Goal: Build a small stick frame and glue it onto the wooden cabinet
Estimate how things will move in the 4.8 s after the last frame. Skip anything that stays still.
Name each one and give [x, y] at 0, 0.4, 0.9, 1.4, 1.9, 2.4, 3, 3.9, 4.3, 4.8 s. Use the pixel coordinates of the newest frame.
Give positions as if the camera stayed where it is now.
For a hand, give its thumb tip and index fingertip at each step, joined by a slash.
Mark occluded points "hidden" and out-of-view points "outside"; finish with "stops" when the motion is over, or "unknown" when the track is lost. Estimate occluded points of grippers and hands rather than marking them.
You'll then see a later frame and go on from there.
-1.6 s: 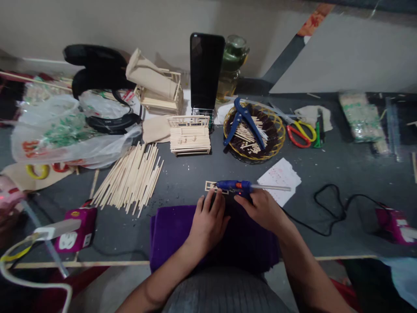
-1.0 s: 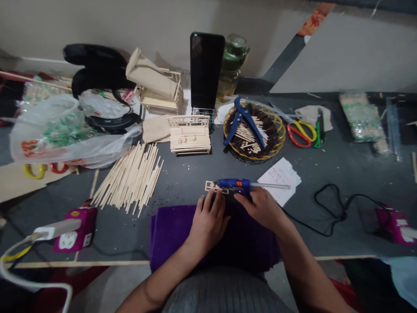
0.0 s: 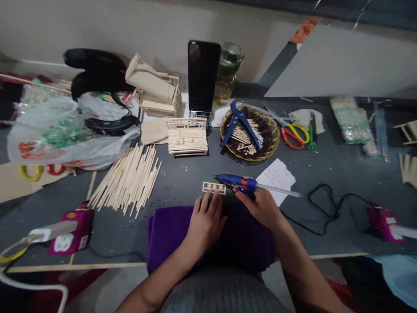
blue hot glue gun: [240, 183] [273, 177] [306, 175] [309, 181] [309, 173] [307, 178] [308, 178] [285, 180] [253, 180] [238, 182]
right hand: [238, 191]/[235, 190] [273, 188]/[289, 166] [303, 187]/[315, 168] [320, 187]/[311, 181] [311, 191]/[305, 186] [310, 196]/[305, 190] [309, 197]/[304, 189] [276, 198]/[273, 186] [248, 192]/[247, 188] [237, 192]/[238, 182]

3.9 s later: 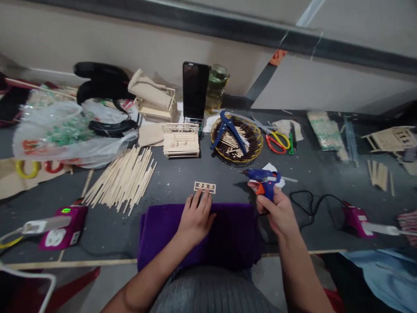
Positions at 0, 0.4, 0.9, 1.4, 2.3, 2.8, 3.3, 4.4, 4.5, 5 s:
blue hot glue gun: [265, 178] [238, 178] [226, 182] [225, 181] [225, 181] [225, 182] [227, 183] stops
right hand: [257, 193]/[256, 183] [233, 189]/[233, 185] [225, 190]/[226, 182] [225, 190]/[225, 181] [225, 189]/[226, 180] [226, 190]/[227, 183] [227, 190]/[227, 181] [231, 190]/[231, 181] stops

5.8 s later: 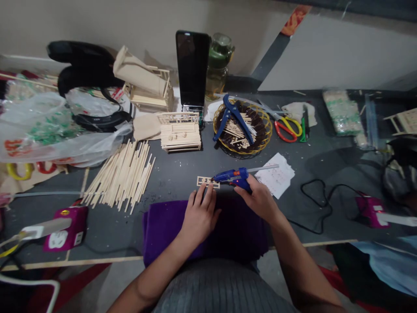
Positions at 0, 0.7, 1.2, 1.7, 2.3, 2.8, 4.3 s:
blue hot glue gun: [235, 177] [239, 177] [241, 177] [241, 177] [240, 174] [241, 175] [246, 179]
right hand: [237, 186]/[236, 175] [240, 185]/[240, 176] [243, 186]/[242, 176] [242, 185]/[242, 173] [241, 182]/[241, 173] [243, 184]/[242, 175] [244, 191]/[245, 177]

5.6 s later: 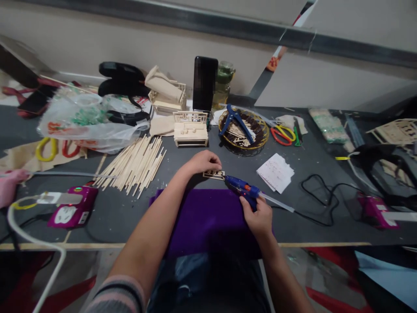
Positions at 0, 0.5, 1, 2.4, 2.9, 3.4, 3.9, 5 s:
blue hot glue gun: [245, 190] [242, 189] [242, 188] [242, 190] [242, 190] [241, 190] [243, 190] [236, 189]
right hand: [242, 196]/[245, 189] [239, 195]/[242, 188] [239, 196]/[240, 188] [239, 196]/[240, 189] [239, 196]/[241, 188] [239, 197]/[240, 189] [240, 196]/[242, 189] [234, 197]/[235, 190]

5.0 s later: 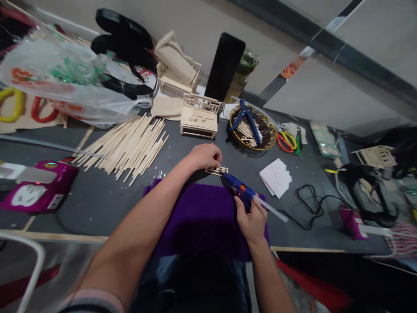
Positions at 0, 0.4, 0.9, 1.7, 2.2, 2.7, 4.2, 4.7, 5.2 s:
blue hot glue gun: [240, 189] [242, 189] [240, 187] [237, 186] [235, 187] [231, 188] [234, 188] stops

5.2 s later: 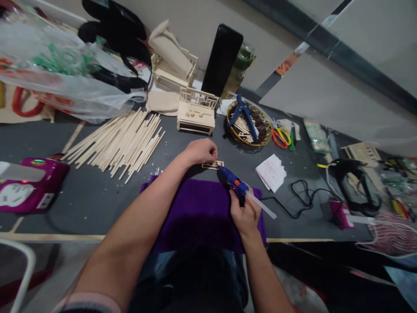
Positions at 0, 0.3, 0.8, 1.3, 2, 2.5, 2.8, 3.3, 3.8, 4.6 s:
blue hot glue gun: [235, 183] [235, 183] [235, 183] [228, 182] stops
right hand: [233, 191]/[234, 182] [232, 192]/[234, 183] [232, 191]/[234, 183] [227, 190]/[227, 181] stops

